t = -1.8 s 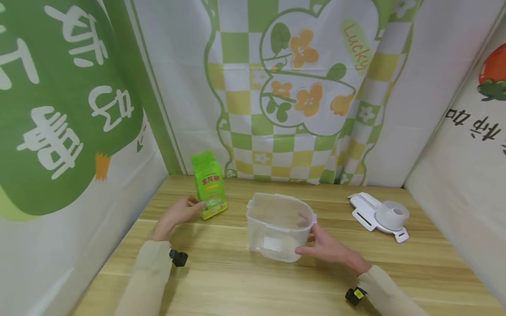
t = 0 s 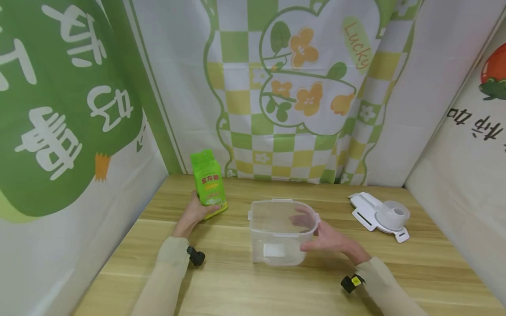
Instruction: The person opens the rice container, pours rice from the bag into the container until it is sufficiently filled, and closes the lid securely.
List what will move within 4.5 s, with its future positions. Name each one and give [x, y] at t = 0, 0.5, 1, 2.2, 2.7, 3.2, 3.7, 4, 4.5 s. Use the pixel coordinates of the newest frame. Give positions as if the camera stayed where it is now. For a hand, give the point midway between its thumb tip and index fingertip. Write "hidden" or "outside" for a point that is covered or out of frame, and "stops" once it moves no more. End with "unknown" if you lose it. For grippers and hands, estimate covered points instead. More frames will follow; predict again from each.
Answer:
green rice bag: [210, 185] [210, 185] [213, 186] [210, 182] [220, 184] [217, 179] [223, 168] [228, 168] [243, 175]
left hand: [207, 197] [207, 196] [210, 197] [211, 188] [212, 178] [206, 171] [213, 165] [216, 165] [229, 172]

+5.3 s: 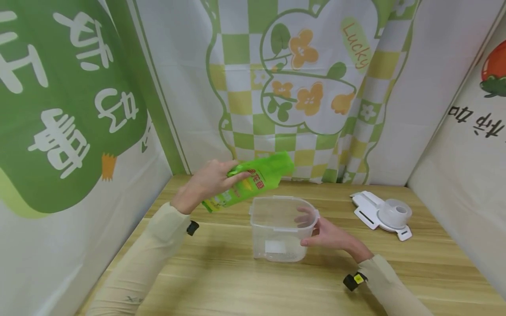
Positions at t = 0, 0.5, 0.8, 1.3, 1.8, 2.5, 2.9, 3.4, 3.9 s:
green rice bag: [251, 182] [256, 185] [258, 186] [263, 186] stops
left hand: [240, 176] [249, 175] [248, 179] [250, 182] [252, 183] [260, 179] [261, 177] [263, 174] [258, 180]

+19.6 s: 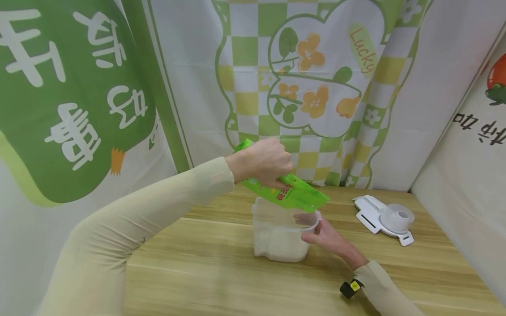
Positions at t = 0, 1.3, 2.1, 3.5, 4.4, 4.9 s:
green rice bag: [281, 189] [285, 190] [286, 189] [249, 179] [228, 202] [223, 211]
left hand: [271, 181] [275, 183] [273, 181] [236, 171] [220, 187] [214, 194]

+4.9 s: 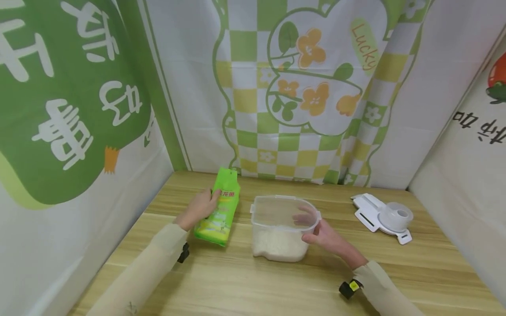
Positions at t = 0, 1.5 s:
green rice bag: [221, 210] [217, 223]
left hand: [212, 193] [215, 208]

